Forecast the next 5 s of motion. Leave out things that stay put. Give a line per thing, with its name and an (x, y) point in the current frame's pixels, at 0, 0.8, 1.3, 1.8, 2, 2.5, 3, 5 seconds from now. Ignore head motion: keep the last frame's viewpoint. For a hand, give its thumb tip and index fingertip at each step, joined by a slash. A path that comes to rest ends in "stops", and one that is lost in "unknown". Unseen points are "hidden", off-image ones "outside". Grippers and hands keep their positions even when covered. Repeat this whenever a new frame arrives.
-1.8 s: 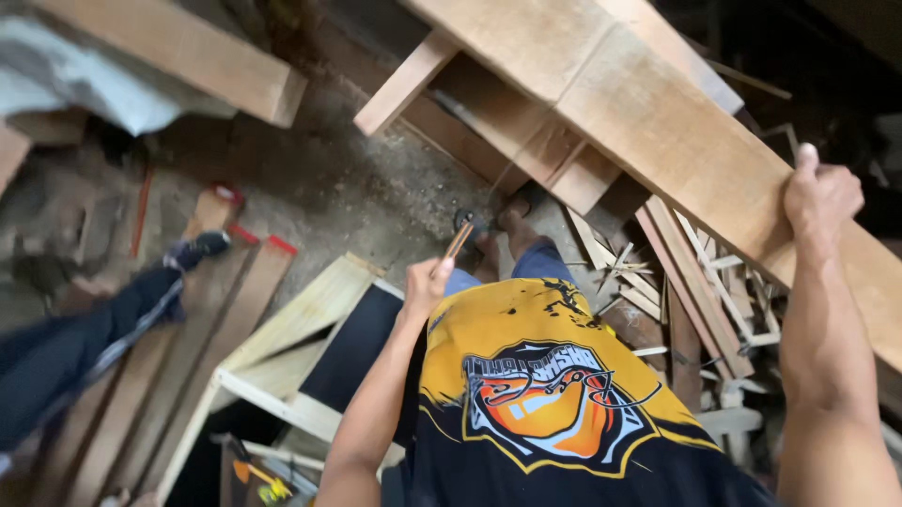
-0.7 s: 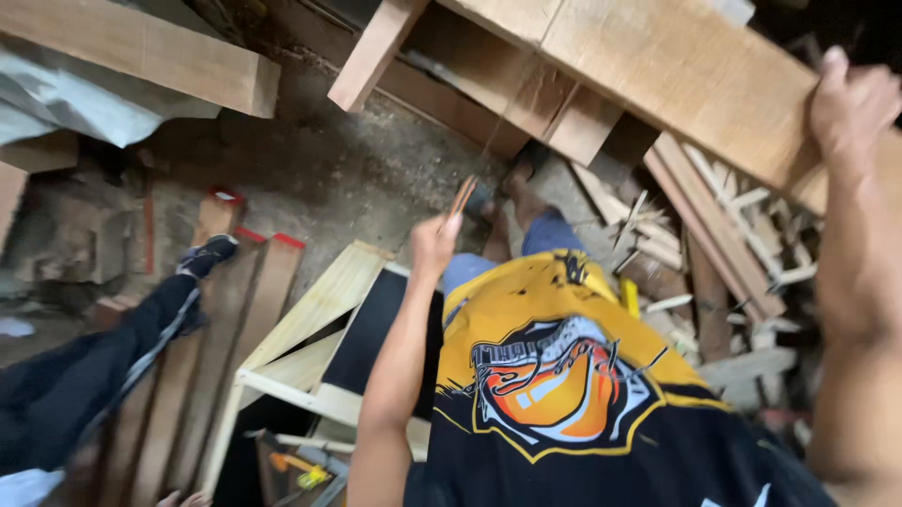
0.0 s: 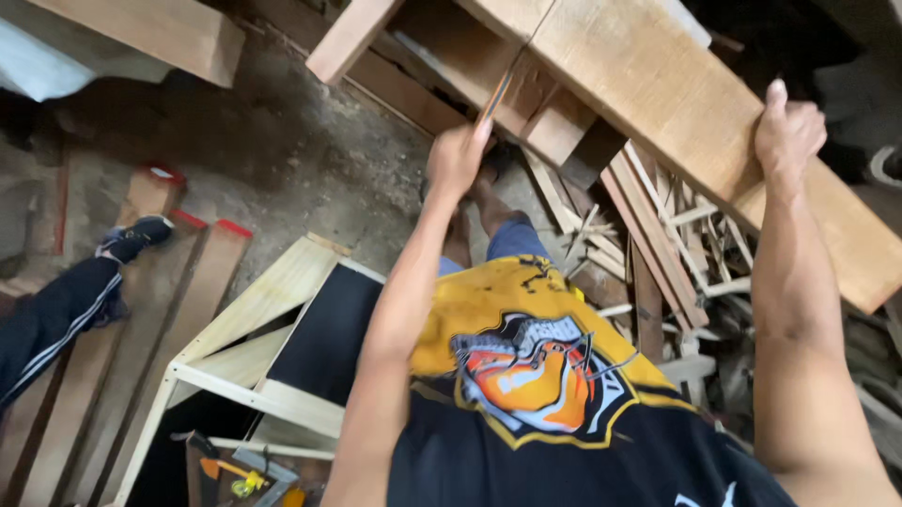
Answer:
hand saw with orange wooden handle: (510, 73) (499, 79) (496, 60) (501, 64) (456, 152) (448, 166) (449, 165) (472, 95)
left hand: (480, 128)/(463, 161) (473, 134)/(460, 172) (461, 134)/(477, 112) (472, 120)/(461, 155) (438, 195)/(431, 227) (428, 200)/(418, 226) (433, 193)/(420, 218) (449, 143)/(447, 173)
right hand: (779, 74)/(770, 121) (764, 77)/(763, 112) (759, 76)/(761, 115) (761, 77)/(767, 114) (761, 76)/(764, 111) (760, 77)/(760, 112) (769, 80)/(769, 111) unknown

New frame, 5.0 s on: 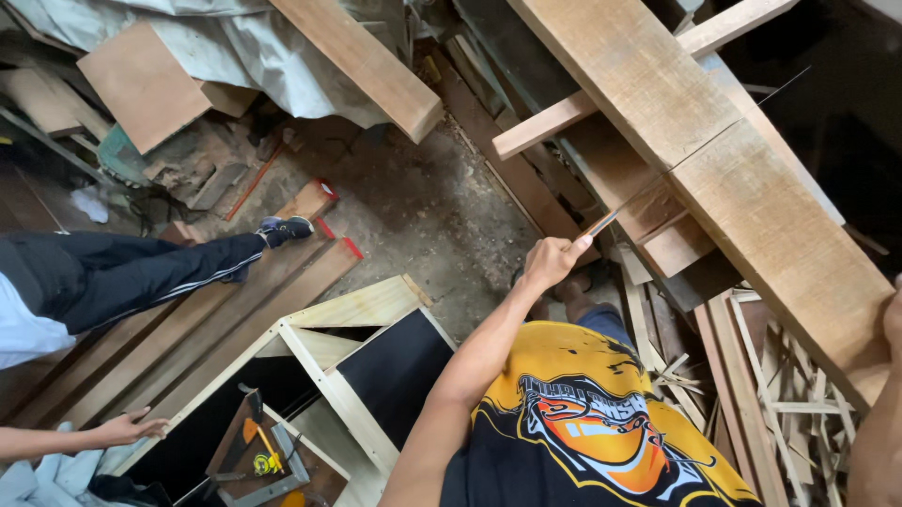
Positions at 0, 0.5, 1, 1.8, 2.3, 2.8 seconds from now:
left hand: (589, 240)/(574, 264) (585, 244)/(577, 263) (591, 244)/(575, 271) (588, 246)/(558, 268) (580, 245)/(553, 271) (586, 247)/(570, 268)

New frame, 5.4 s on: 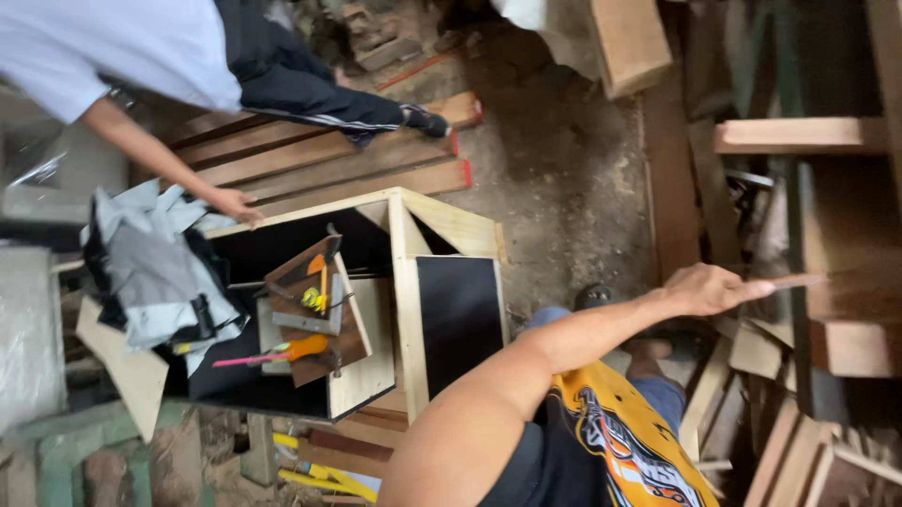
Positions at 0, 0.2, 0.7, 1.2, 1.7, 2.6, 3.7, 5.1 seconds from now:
hand saw with orange wooden handle: (822, 279) (810, 276) (761, 274) (783, 271) (832, 262) (774, 256) (761, 263) (771, 258)
left hand: (768, 283)/(734, 306) (757, 304)/(749, 304) (701, 287)/(673, 292) (729, 273)/(696, 280) (774, 266)/(730, 279) (716, 271)/(672, 282) (711, 267)/(663, 281) (720, 274)/(683, 295)

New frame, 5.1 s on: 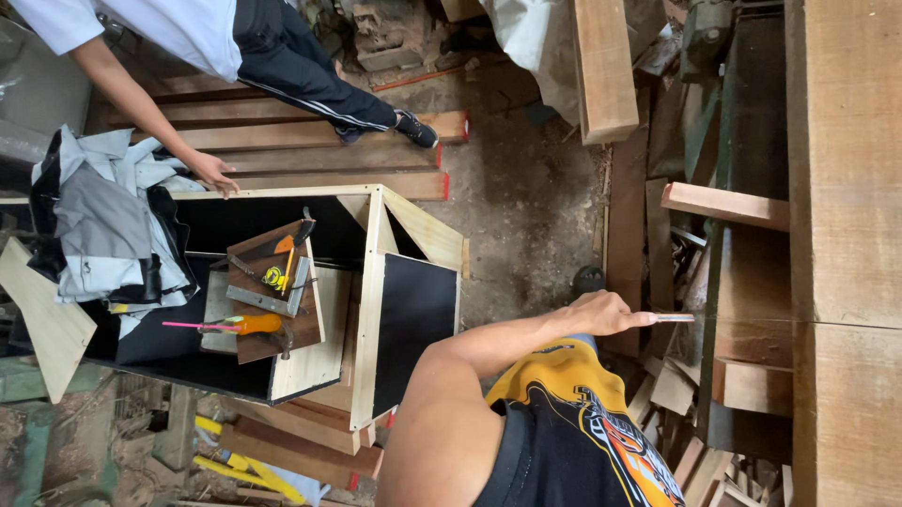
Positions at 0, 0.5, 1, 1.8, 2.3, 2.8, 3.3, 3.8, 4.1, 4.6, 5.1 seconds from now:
hand saw with orange wooden handle: (693, 318) (690, 318) (704, 330) (699, 326) (671, 322) (670, 322) (657, 335) (663, 328) (765, 326) (731, 333) (701, 334)
left hand: (653, 323)/(620, 336) (648, 320)/(615, 334) (673, 332)/(643, 342) (654, 328)/(625, 331) (637, 326)/(610, 328) (640, 322)/(611, 320) (630, 330)/(602, 331) (631, 325)/(597, 324) (724, 327)/(678, 338) (690, 333)/(650, 341) (655, 337)/(656, 292)

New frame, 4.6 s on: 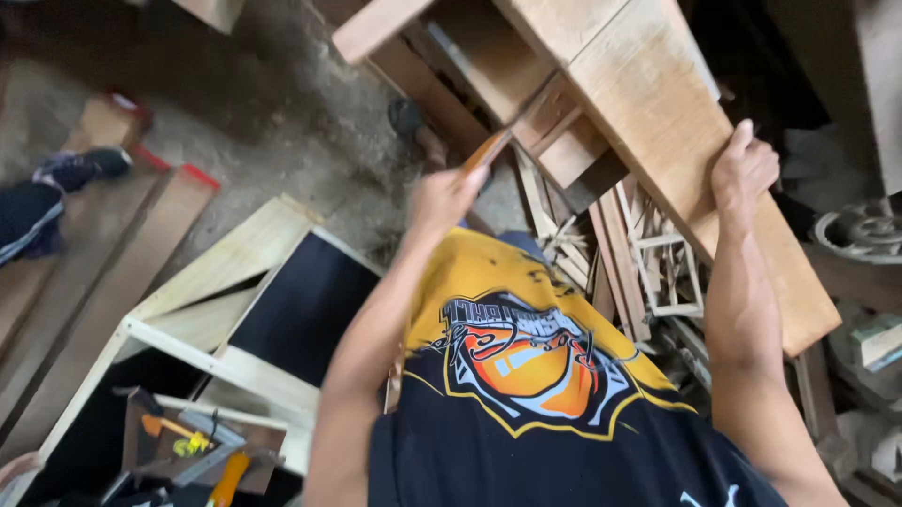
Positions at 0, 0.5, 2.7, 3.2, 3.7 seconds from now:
hand saw with orange wooden handle: (510, 131) (494, 147) (456, 166) (447, 182) (464, 147)
left hand: (483, 170)/(465, 203) (466, 192)/(431, 143) (440, 207)/(427, 214) (426, 213)/(407, 244) (439, 177)/(430, 191)
right hand: (751, 119)/(738, 144) (765, 132)/(755, 164) unknown

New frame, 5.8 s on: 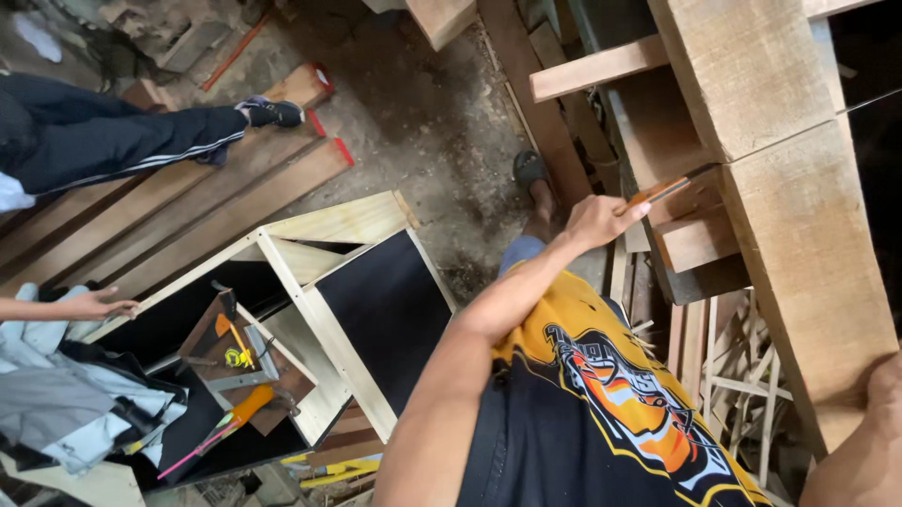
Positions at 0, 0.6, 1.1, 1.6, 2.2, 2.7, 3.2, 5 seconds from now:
hand saw with orange wooden handle: (688, 179) (701, 177) (687, 192) (644, 204) (692, 182) (651, 189) (677, 185) (636, 209)
left hand: (647, 210)/(617, 228) (660, 207)/(635, 226) (650, 210)/(612, 229) (612, 225)/(592, 240) (649, 205)/(628, 215) (619, 208)/(597, 221) (641, 209)/(607, 226) (612, 230)/(587, 245)

